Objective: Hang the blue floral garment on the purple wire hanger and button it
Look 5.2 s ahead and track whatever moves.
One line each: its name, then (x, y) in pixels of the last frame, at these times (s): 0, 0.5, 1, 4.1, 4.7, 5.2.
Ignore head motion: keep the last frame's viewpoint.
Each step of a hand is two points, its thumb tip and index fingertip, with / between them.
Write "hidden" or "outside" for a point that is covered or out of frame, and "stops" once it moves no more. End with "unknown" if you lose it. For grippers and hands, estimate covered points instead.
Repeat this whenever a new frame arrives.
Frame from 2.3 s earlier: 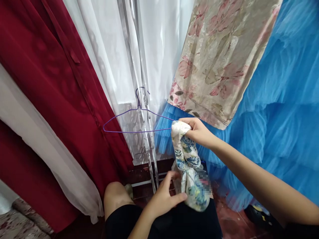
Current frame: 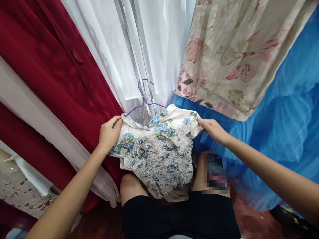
white top with blue floral print: (157, 149) (151, 149) (150, 148) (159, 147) (156, 147) (160, 147)
purple wire hanger: (146, 110) (144, 109) (143, 112) (155, 110) stops
left hand: (122, 121)/(125, 119) (120, 126)/(122, 121) (113, 134)/(117, 133) (151, 168)/(159, 163) (158, 178)/(159, 173) (161, 174)/(158, 169)
right hand: (197, 121)/(193, 129) (182, 115)/(181, 109) (162, 103)/(164, 106) (177, 172)/(175, 177) (170, 159)/(172, 163) (172, 168)/(174, 173)

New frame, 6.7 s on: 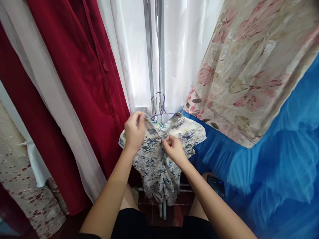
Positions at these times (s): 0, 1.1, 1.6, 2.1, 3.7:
white top with blue floral print: (162, 154) (192, 192) (176, 211) (156, 165) (166, 162)
left hand: (143, 116)/(146, 117) (171, 168)/(175, 169) unknown
right hand: (163, 140)/(166, 143) (177, 172)/(164, 172) (178, 200)/(179, 199) (178, 140)/(173, 132) (206, 131)/(198, 138)

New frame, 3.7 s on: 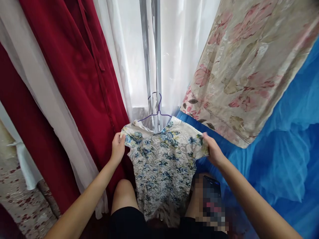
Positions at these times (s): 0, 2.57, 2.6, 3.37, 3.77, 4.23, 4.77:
white top with blue floral print: (162, 163) (149, 166) (148, 166) (155, 161) (155, 157) (151, 160) (158, 153)
purple wire hanger: (159, 120) (148, 124) stops
left hand: (126, 135)/(126, 135) (144, 189)/(143, 180) (145, 189)/(143, 180) (163, 190)/(163, 196) (165, 185)/(167, 187) (155, 128)/(158, 128) (119, 144)/(120, 147)
right hand: (201, 131)/(194, 138) (158, 175)/(161, 184) (157, 175)/(161, 185) (160, 168)/(162, 180) (154, 124)/(152, 129) (156, 130)/(155, 136) (154, 158)/(153, 166)

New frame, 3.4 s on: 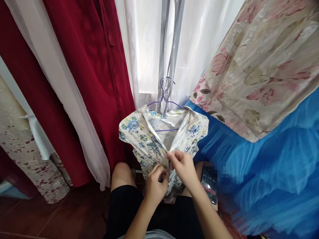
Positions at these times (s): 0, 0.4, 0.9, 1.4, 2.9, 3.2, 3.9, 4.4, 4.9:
white top with blue floral print: (162, 146) (162, 142) (161, 144) (165, 139) (180, 166) (177, 154) (161, 145) (161, 144) (163, 146)
left hand: (167, 172)/(167, 177) (168, 168)/(170, 170) (167, 113)/(170, 113) (126, 127)/(127, 129) (162, 167)/(158, 167) (160, 154)/(155, 155) (129, 119)/(129, 117) (139, 102)/(138, 94) (142, 109)/(138, 113)
right hand: (167, 152)/(168, 163) (166, 109)/(164, 114) (169, 115)/(166, 121) (162, 143)/(160, 150) (208, 141)/(203, 137) unknown

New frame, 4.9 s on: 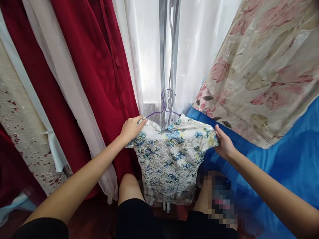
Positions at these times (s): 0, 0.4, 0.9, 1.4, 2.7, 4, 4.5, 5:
white top with blue floral print: (169, 156) (169, 154) (122, 194) (165, 153) (170, 152) (172, 148) (175, 152) (172, 146)
purple wire hanger: (165, 118) (149, 115) (146, 150) (183, 111) (177, 118) stops
left hand: (147, 120)/(143, 124) (146, 115)/(145, 121) (164, 119)/(173, 131) (137, 136)/(149, 133) (166, 176)/(162, 167) (178, 188)/(180, 190) (175, 137)/(176, 130) (139, 112)/(141, 114)

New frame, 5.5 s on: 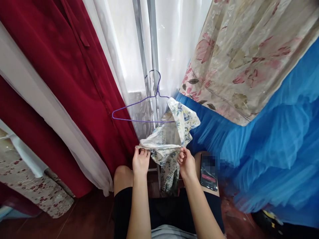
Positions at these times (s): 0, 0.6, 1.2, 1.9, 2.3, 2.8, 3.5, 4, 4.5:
white top with blue floral print: (170, 141) (174, 174) (167, 176) (150, 144) (151, 146) (147, 151) (162, 145) (170, 147) (159, 146)

